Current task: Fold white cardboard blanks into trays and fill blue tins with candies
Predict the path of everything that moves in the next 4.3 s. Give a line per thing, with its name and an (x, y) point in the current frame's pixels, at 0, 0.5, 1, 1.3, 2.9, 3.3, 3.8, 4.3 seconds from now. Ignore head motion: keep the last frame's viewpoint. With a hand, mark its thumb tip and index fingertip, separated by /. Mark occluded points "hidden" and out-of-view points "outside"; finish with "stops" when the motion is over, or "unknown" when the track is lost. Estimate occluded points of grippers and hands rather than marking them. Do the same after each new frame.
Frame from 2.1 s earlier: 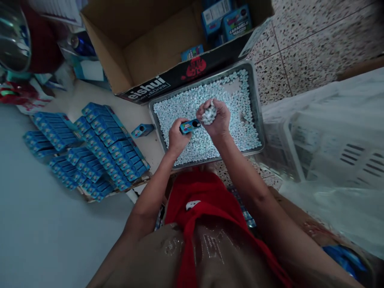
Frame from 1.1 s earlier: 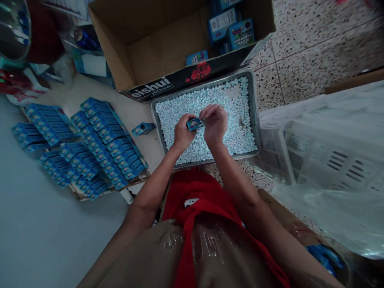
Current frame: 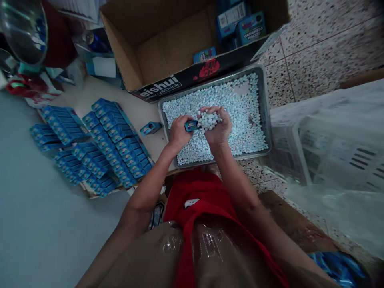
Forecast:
blue candy tin: (191, 126) (194, 124) (192, 122) (185, 123) (187, 125) (176, 140) (163, 158) (156, 157)
left hand: (189, 131)/(193, 123) (194, 130)/(197, 123) (191, 127)/(192, 119) (188, 128)/(184, 119) (188, 131)/(187, 122) (175, 147)/(171, 137) (161, 167)/(157, 160) (138, 147)/(130, 140)
right hand: (221, 106)/(210, 115) (233, 104)/(212, 114) (227, 112)/(210, 110) (217, 122)/(227, 114) (219, 124)/(219, 124) (206, 127)/(207, 126) (183, 139)/(183, 136) (115, 122)/(116, 114)

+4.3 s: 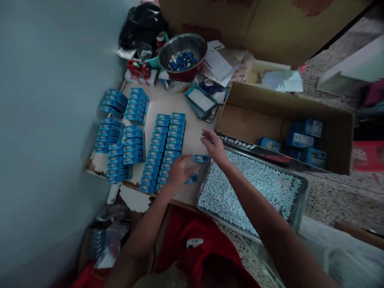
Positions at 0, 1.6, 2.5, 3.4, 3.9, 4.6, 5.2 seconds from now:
blue candy tin: (201, 159) (201, 159) (197, 158) (203, 105) (204, 107) (206, 109) (200, 112)
teal cardboard display tray: (200, 101) (161, 94) stops
small digital scale: hidden (207, 112) (207, 112) (201, 120) stops
left hand: (194, 164)/(192, 155) (157, 100)/(153, 97) (215, 115)/(209, 100) (163, 107)/(163, 104) (156, 124)/(159, 121) (183, 139)/(186, 133) (183, 138)/(186, 131)
right hand: (201, 139)/(202, 133) (195, 124)/(198, 117) (193, 164)/(195, 150) (204, 106)/(205, 100) (204, 108)/(205, 102) (207, 110)/(208, 103) (202, 113)/(201, 108)

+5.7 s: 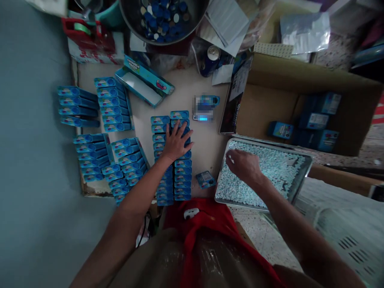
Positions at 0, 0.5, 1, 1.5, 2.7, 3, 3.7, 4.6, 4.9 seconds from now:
handful of white candies: hidden (251, 165) (256, 173) (267, 170) hidden hidden (224, 104) hidden hidden
left hand: (192, 143)/(193, 132) (193, 142)/(191, 130) (201, 100)/(200, 88) (206, 101)/(201, 91) (164, 130)/(163, 118) (162, 130)/(164, 121) (165, 133)/(167, 124) stops
right hand: (230, 155)/(230, 157) (246, 165)/(247, 164) (260, 168)/(258, 169) (263, 165)/(260, 165) (217, 99)/(215, 99) (215, 98)/(215, 99) (217, 94)/(215, 97) (214, 97)/(215, 99) (214, 99)/(214, 100)

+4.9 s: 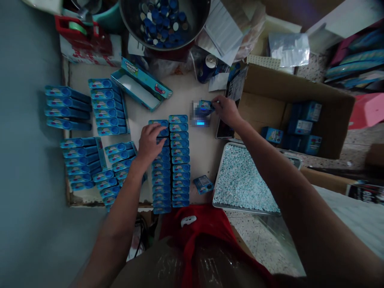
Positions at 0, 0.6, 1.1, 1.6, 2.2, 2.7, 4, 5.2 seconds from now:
blue candy tin: (203, 185) (203, 185) (203, 185) (209, 184) (207, 105) (204, 105) (204, 105) (272, 181)
blue candy tin: (205, 106) (207, 106) (215, 138) (207, 155) stops
handful of white candies: hidden (247, 160) (253, 177) (251, 184) (255, 154) (227, 102) hidden hidden
left hand: (164, 138)/(166, 129) (199, 111)/(200, 100) (211, 142)/(215, 134) (212, 194)/(213, 182) (205, 108)/(211, 102) (170, 128)/(171, 123) (170, 135)/(174, 130) (267, 179)/(268, 180)
right hand: (212, 105)/(212, 106) (239, 152)/(240, 158) (252, 170)/(250, 174) (250, 177)/(249, 178) (251, 156)/(246, 154) (217, 94)/(221, 96) (217, 103)/(213, 103) unknown

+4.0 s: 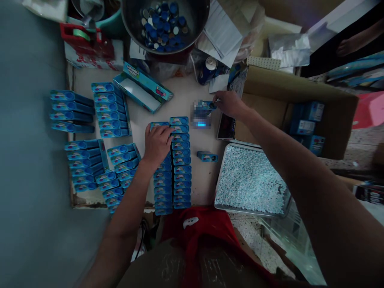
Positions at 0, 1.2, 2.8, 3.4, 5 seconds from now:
blue candy tin: (205, 106) (274, 182) (206, 106) stops
left hand: (171, 136)/(175, 131) (269, 180)/(270, 181) (204, 113)/(205, 100) (149, 136)/(147, 121) (157, 139)/(160, 133)

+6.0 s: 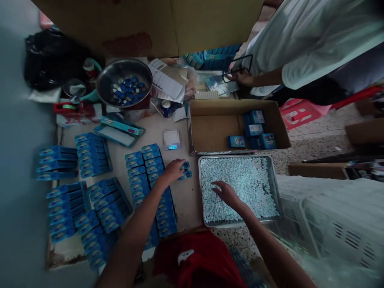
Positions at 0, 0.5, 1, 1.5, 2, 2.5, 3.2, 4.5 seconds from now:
small digital scale: (172, 139) (172, 139) (172, 139) (172, 139) (172, 139) (172, 139) (172, 139) (165, 149)
left hand: (182, 170)/(187, 162) (143, 183)/(149, 177) (139, 197)/(148, 192) (178, 227)/(185, 219) (210, 266)/(215, 258) (184, 280)/(187, 275) (156, 247)/(160, 239) (124, 228)/(130, 218)
right hand: (214, 188)/(211, 185) (202, 194)/(197, 193) (196, 190)/(191, 189) (223, 193)/(219, 189) (222, 190)/(219, 184) (190, 181)/(183, 166) (183, 169)/(178, 161) (161, 143)/(161, 139)

